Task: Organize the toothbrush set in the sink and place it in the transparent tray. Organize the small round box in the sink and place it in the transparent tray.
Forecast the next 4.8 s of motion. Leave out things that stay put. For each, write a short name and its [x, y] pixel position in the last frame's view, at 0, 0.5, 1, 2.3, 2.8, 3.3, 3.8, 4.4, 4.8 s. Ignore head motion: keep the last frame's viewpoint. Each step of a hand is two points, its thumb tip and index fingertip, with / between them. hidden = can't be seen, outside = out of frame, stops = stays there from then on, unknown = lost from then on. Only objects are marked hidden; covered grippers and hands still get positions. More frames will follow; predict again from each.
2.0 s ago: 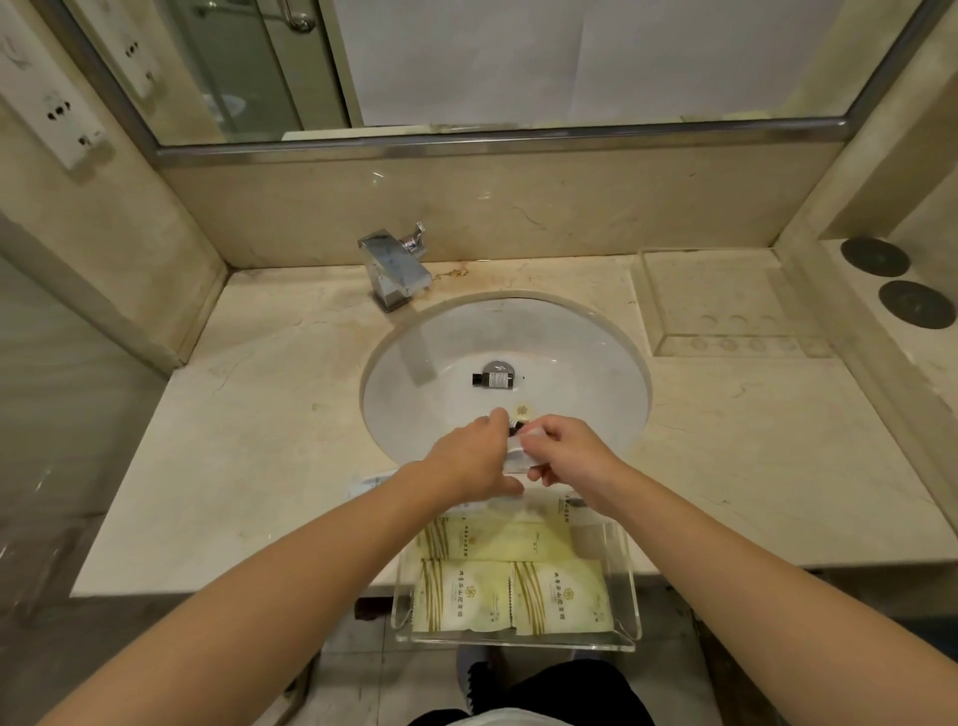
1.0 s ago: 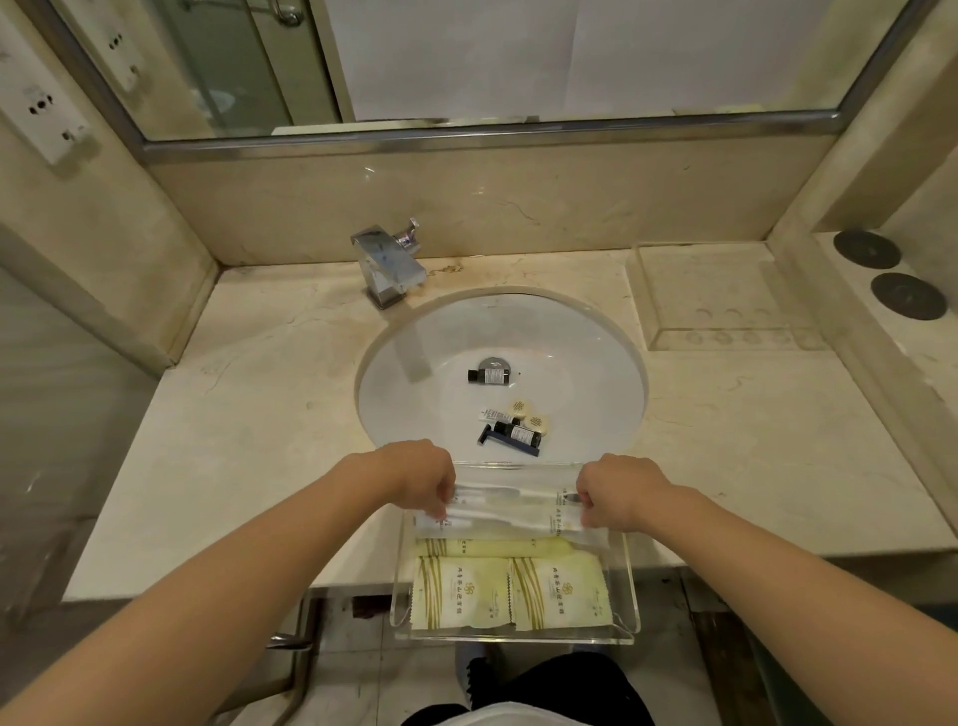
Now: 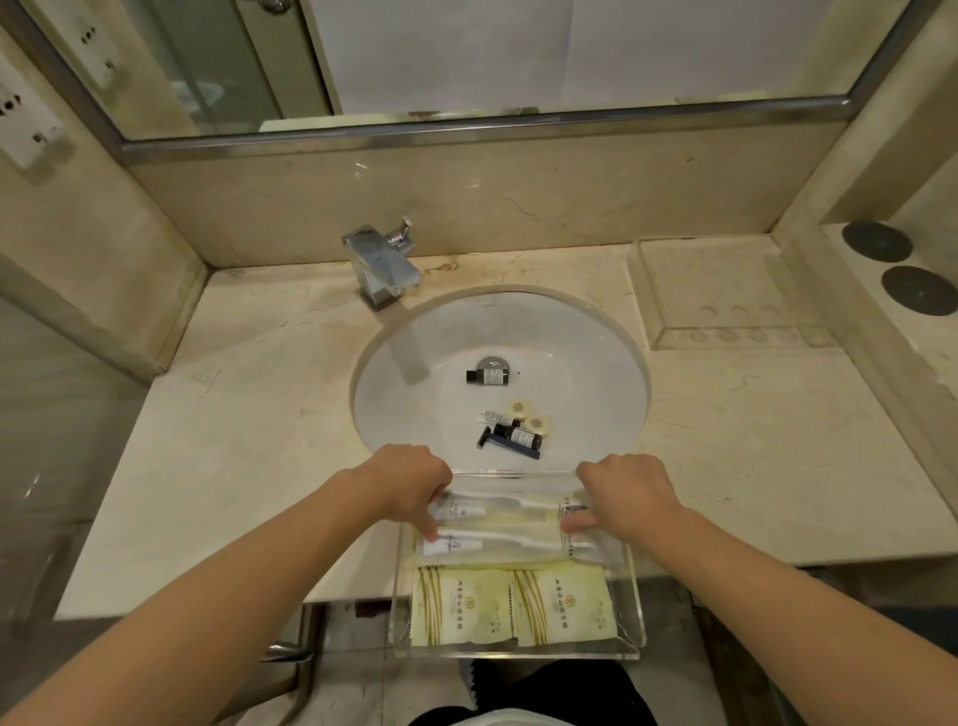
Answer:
small round white box: [518, 409] [518, 409] [518, 409] [507, 411] [508, 403] [495, 419] [481, 474] [456, 563] [453, 591]
small round white box: [536, 425] [536, 425] [536, 425] [544, 412] [537, 405] [531, 420] [524, 470] [494, 558] [489, 590]
left hand: [441, 534]/[424, 499] [464, 438]/[444, 439] [470, 418]/[461, 422] [515, 402]/[510, 405] [507, 400]/[508, 394] [493, 435]/[503, 413] [478, 487]/[486, 460] [451, 569]/[461, 549] [447, 587]/[453, 570]
right hand: [556, 517]/[596, 484] [576, 436]/[582, 447] [555, 430]/[554, 438] [545, 408]/[542, 401] [535, 397]/[532, 396] [529, 422]/[522, 406] [520, 471]/[517, 453] [496, 562]/[485, 547] [493, 594]/[481, 580]

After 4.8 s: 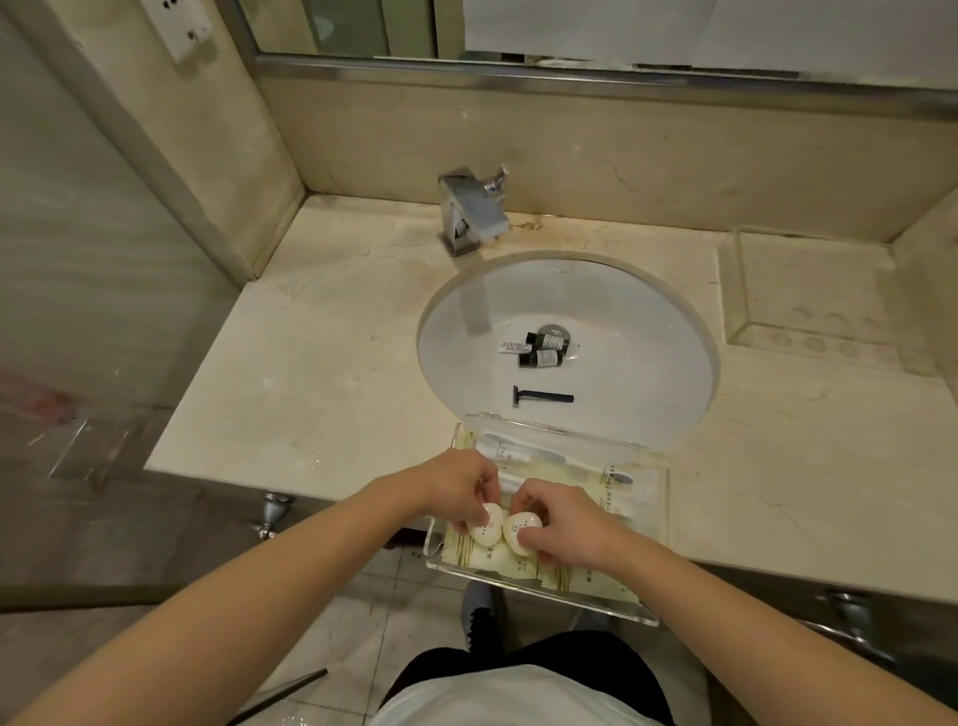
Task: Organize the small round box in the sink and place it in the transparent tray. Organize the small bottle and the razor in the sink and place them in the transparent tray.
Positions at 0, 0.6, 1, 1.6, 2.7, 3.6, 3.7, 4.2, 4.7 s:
small round white box: [488, 524] [494, 517] [497, 518] [501, 517] [501, 531] [494, 552] stops
small round white box: [522, 531] [521, 526] [525, 529] [532, 528] [534, 538] [529, 558] stops
left hand: [484, 518]/[491, 506] [486, 519]/[491, 497] [489, 536]/[498, 500] [490, 533]/[498, 502] [501, 525]/[500, 505] [494, 555]/[497, 526] [494, 556]/[496, 526] [496, 457]/[487, 451] [499, 370]/[493, 375]
right hand: [526, 535]/[517, 519] [524, 539]/[530, 519] [529, 545]/[532, 516] [529, 550]/[537, 518] [535, 550]/[544, 526] [531, 540]/[539, 542] [534, 533]/[537, 543] [555, 482]/[551, 499] [592, 403]/[582, 415]

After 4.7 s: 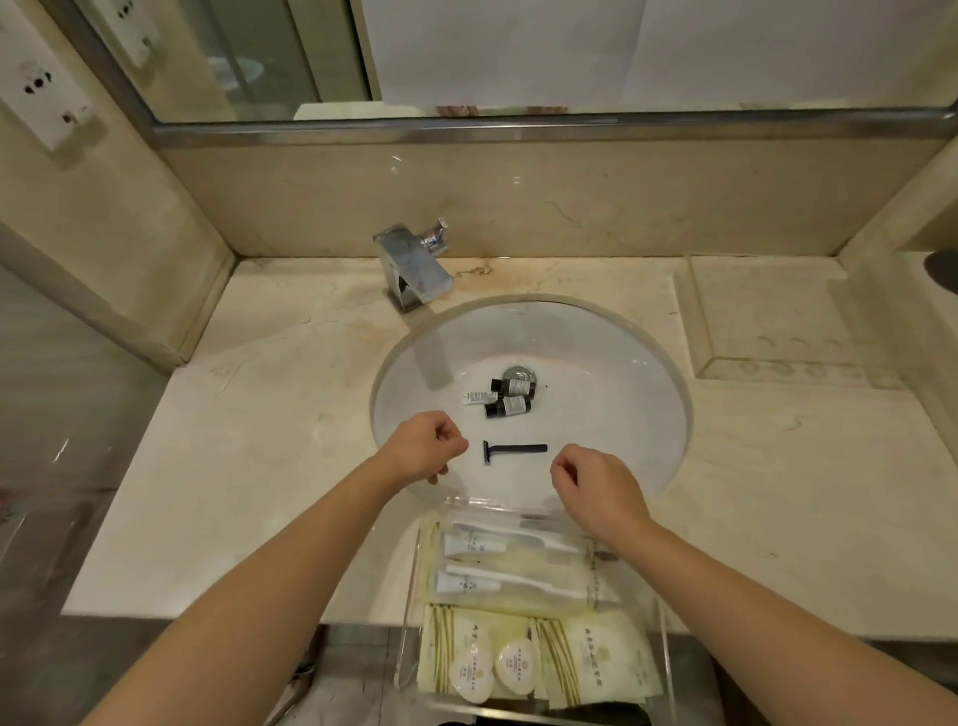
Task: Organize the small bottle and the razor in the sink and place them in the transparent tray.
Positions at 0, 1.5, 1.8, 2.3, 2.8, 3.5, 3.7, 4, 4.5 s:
small dark bottle with white label: [509, 406] [517, 420] [505, 415] [487, 450] [488, 486] [466, 529] [462, 536] [479, 559] [488, 617]
small dark bottle with white label: [513, 386] [534, 398] [525, 399] [539, 408] [559, 485] [537, 528] [544, 539] [563, 557] [555, 618]
left hand: [461, 440]/[456, 446] [501, 412]/[505, 407] [498, 393]/[505, 390] [506, 418]/[524, 436] [485, 508]/[498, 478] [470, 549]/[477, 519] [471, 557]/[475, 531] [471, 567]/[480, 544] [485, 635]/[482, 605]
right hand: [564, 466]/[556, 480] [538, 402]/[548, 400] [530, 407]/[520, 415] [524, 431]/[519, 424] [554, 488]/[547, 472] [541, 526]/[542, 553] [525, 556]/[526, 552] [542, 577]/[549, 575] [547, 635]/[547, 602]

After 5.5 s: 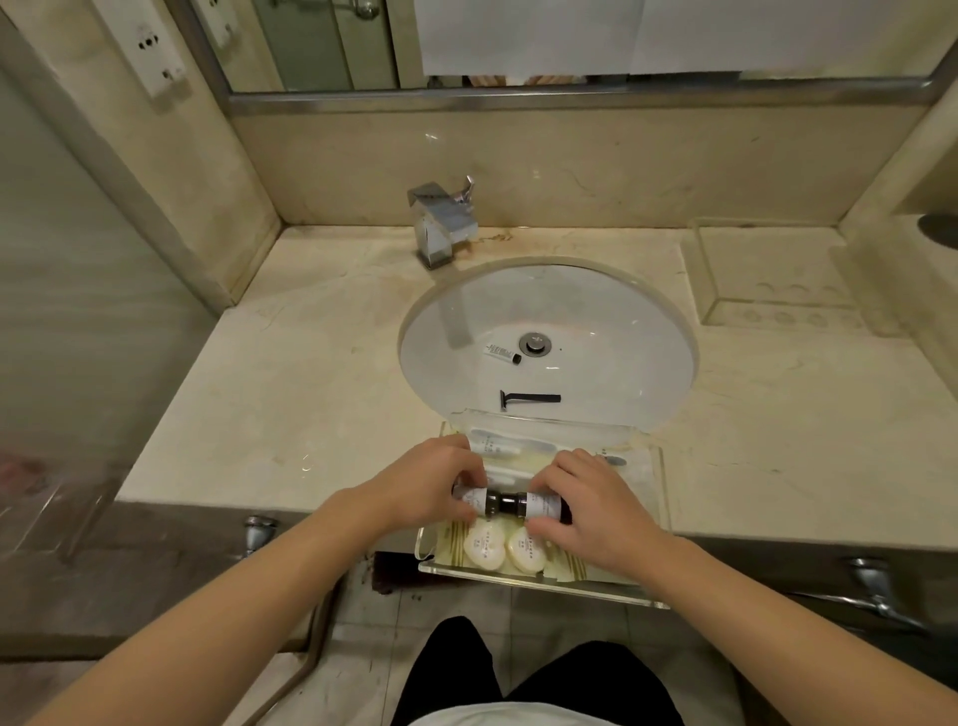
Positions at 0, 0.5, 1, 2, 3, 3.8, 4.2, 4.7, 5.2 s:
small white tube with black cap: [503, 353] [503, 353] [503, 353] hidden [529, 359] [544, 448] [561, 462] [576, 522] [591, 548]
dark blue razor: [530, 398] [530, 398] [523, 396] [548, 369] [575, 382] [603, 451] [606, 462] [620, 495] [611, 512]
left hand: [478, 507]/[482, 485] [479, 370]/[477, 375] [486, 356]/[477, 344] [480, 376]/[481, 376] [537, 360]/[541, 349] [535, 454]/[540, 438] [553, 468]/[550, 456] [575, 525]/[560, 506] [580, 546]/[568, 540]
right hand: [528, 517]/[533, 492] [559, 392]/[554, 398] [548, 399]/[554, 413] [567, 370]/[565, 371] [565, 369]/[570, 377] [594, 428]/[573, 431] [595, 441]/[587, 453] [612, 476]/[624, 473] [642, 507]/[613, 489]

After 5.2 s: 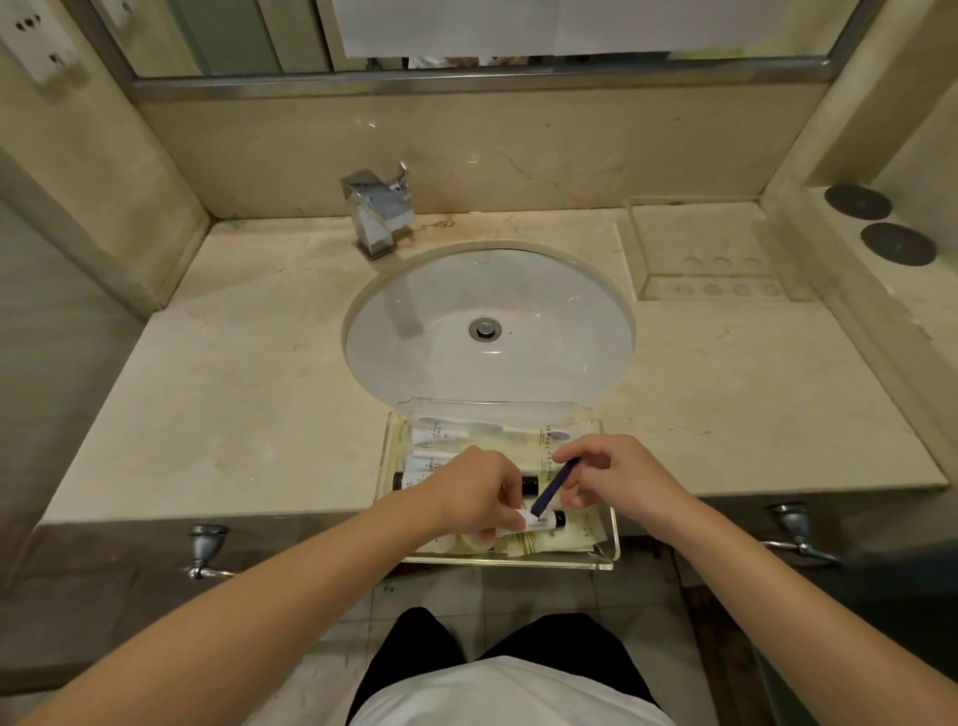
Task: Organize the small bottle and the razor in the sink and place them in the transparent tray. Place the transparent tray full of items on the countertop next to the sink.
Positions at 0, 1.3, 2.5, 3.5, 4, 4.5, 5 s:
small white tube with black cap: [537, 521] [539, 511] [837, 305] stops
dark blue razor: [555, 485] [530, 533] [846, 319] stops
transparent tray: [497, 485] [497, 485] [498, 491] [553, 416] [670, 389] [702, 387] [673, 379]
left hand: [526, 520]/[515, 515] [508, 493]/[502, 493] [383, 434]/[379, 436] [474, 350]/[477, 368] [613, 311]/[620, 327] [653, 304]/[666, 317] [628, 295]/[634, 308]
right hand: [582, 478]/[555, 463] [540, 523]/[551, 496] [570, 466]/[578, 478] [687, 363]/[680, 376] [819, 337]/[804, 350] [855, 334]/[838, 345] [824, 327]/[809, 341]

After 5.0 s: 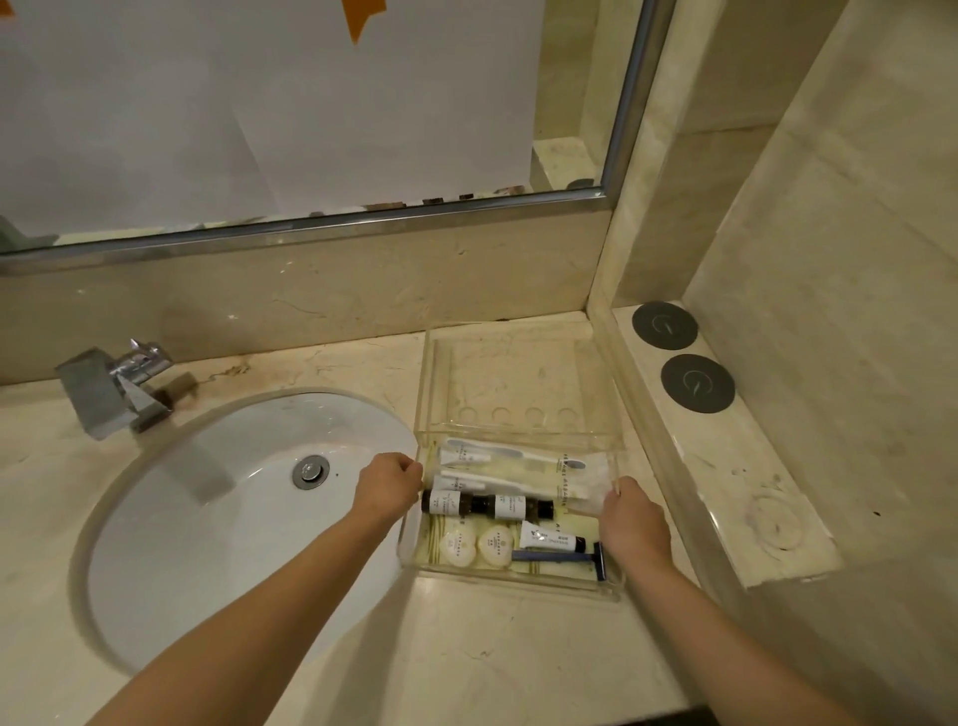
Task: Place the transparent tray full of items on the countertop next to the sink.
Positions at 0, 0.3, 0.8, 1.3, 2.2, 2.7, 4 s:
transparent tray: [516, 512] [496, 498] [495, 470] [500, 421] [515, 380] [523, 359] [523, 363]
left hand: [411, 469]/[422, 482] [399, 470]/[413, 502] [398, 463]/[410, 467] [420, 434]/[417, 434] [441, 415]/[433, 411] [457, 409]/[445, 407] [447, 409]/[439, 418]
right hand: [623, 492]/[612, 507] [596, 473]/[589, 492] [586, 461]/[575, 479] [578, 453]/[564, 472] [570, 411]/[592, 410] [568, 380]/[574, 379] [530, 404]/[524, 410]

